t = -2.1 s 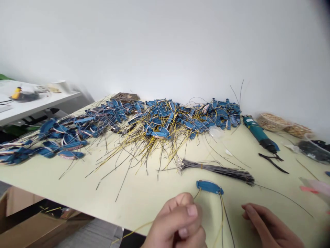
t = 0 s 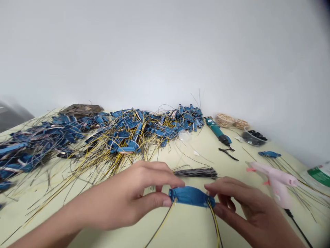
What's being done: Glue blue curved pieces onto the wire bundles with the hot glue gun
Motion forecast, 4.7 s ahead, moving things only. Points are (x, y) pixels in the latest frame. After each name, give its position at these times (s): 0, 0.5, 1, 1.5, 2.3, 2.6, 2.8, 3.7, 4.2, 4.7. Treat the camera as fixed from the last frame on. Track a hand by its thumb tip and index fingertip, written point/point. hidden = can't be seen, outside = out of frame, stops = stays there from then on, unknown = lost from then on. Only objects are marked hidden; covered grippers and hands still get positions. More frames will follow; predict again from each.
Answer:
blue curved piece with yellow and black wires: (191, 196) (207, 206) (203, 201) (170, 145) (144, 124) (128, 111) (129, 111) (130, 117) (127, 114) (133, 118)
left hand: (173, 201)/(190, 193) (176, 206)/(206, 198) (178, 201)/(201, 188) (157, 150)/(166, 140) (128, 128)/(138, 118) (109, 117)/(120, 107) (110, 116)/(119, 107) (113, 122)/(124, 114) (108, 120)/(120, 110) (115, 123)/(127, 114)
right hand: (212, 205)/(207, 192) (229, 217)/(221, 200) (228, 209)/(219, 196) (187, 169)/(184, 165) (190, 144)/(188, 151) (236, 137)/(235, 161) (167, 184)/(161, 170) (142, 191)/(145, 189) (164, 170)/(164, 176) (161, 187)/(151, 185)

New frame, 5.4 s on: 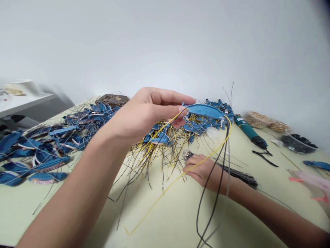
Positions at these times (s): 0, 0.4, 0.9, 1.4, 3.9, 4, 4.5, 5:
blue curved piece with yellow and black wires: (205, 111) (204, 113) (207, 115) (207, 115) (216, 127) (217, 131) (217, 134) (218, 136)
left hand: (186, 112)/(200, 105) (187, 113)/(200, 106) (186, 116)/(201, 107) (189, 117)/(201, 108) (198, 126)/(208, 118) (200, 130)/(210, 123) (203, 133)/(212, 126) (203, 134)/(213, 128)
right hand: (186, 175)/(184, 171) (182, 177)/(180, 174) (181, 167)/(180, 167) (181, 169)/(183, 170) unknown

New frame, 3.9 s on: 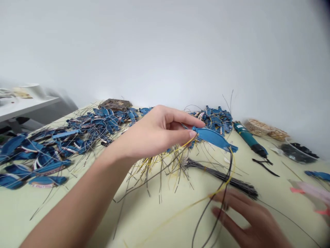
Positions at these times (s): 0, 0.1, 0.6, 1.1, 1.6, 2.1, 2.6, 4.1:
blue curved piece with yellow and black wires: (213, 138) (215, 142) (215, 144) (216, 147) (217, 149) (218, 150) stops
left hand: (196, 137)/(206, 129) (199, 140)/(208, 133) (201, 143)/(210, 136) (201, 144)/(211, 138) (201, 146)/(213, 141) (202, 147)/(214, 140) (203, 148)/(214, 143) (203, 150)/(215, 144)

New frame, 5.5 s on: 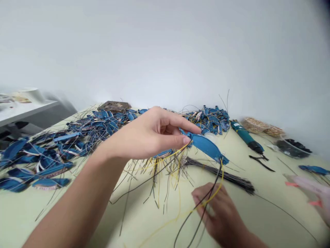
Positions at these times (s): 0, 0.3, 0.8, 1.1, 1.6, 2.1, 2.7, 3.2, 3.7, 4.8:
blue curved piece with yellow and black wires: (206, 146) (213, 150) (226, 157) (235, 158) (246, 143) (220, 145) (212, 152) (212, 143) (208, 144) (214, 146)
left hand: (190, 142)/(202, 137) (198, 145)/(209, 140) (211, 157)/(231, 146) (209, 151)/(223, 138) (168, 115)/(177, 116) (188, 118)/(191, 114) (222, 145)/(215, 153) (217, 137)/(213, 143) (218, 141)/(208, 137) (214, 151)/(244, 138)
right hand: (200, 198)/(194, 198) (239, 155)/(234, 152) (220, 162)/(214, 148) (233, 162)/(225, 148) (243, 152)/(238, 131) (219, 152)/(214, 135) (213, 160)/(202, 138) (239, 133)/(233, 140) (230, 138)/(227, 136) (234, 142)/(234, 140)

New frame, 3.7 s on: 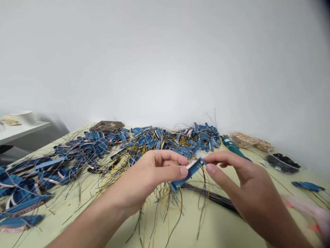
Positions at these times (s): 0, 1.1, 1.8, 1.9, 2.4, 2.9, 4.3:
blue curved piece with yellow and black wires: (188, 173) (190, 177) (188, 180) (189, 180) (199, 177) (204, 177) (199, 171)
left hand: (193, 172)/(188, 165) (189, 183)/(213, 170) (189, 186)/(207, 172) (189, 185)/(206, 173) (188, 184)/(205, 169) (184, 187)/(204, 173) (185, 182)/(204, 166)
right hand: (208, 165)/(206, 163) (210, 171)/(209, 170) (220, 175)/(219, 172) (218, 176)/(219, 174) (217, 177)/(217, 179) (220, 174)/(219, 182) (227, 181)/(228, 183)

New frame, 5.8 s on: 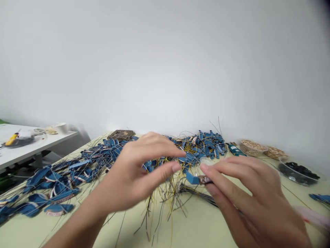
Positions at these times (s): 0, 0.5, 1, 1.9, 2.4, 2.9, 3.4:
blue curved piece with yellow and black wires: (203, 180) (209, 192) (206, 187) (221, 173) (214, 172) (212, 171) (210, 171)
left hand: (180, 168)/(191, 157) (191, 199)/(206, 187) (186, 194)/(199, 185) (198, 176)/(212, 169) (198, 172)/(207, 166) (196, 166)/(206, 164) (195, 168)/(207, 167)
right hand: (216, 184)/(202, 171) (230, 196)/(203, 184) (226, 195)/(201, 183) (226, 178)/(226, 159) (220, 176)/(217, 172) (219, 177)/(216, 171) (218, 174)/(214, 172)

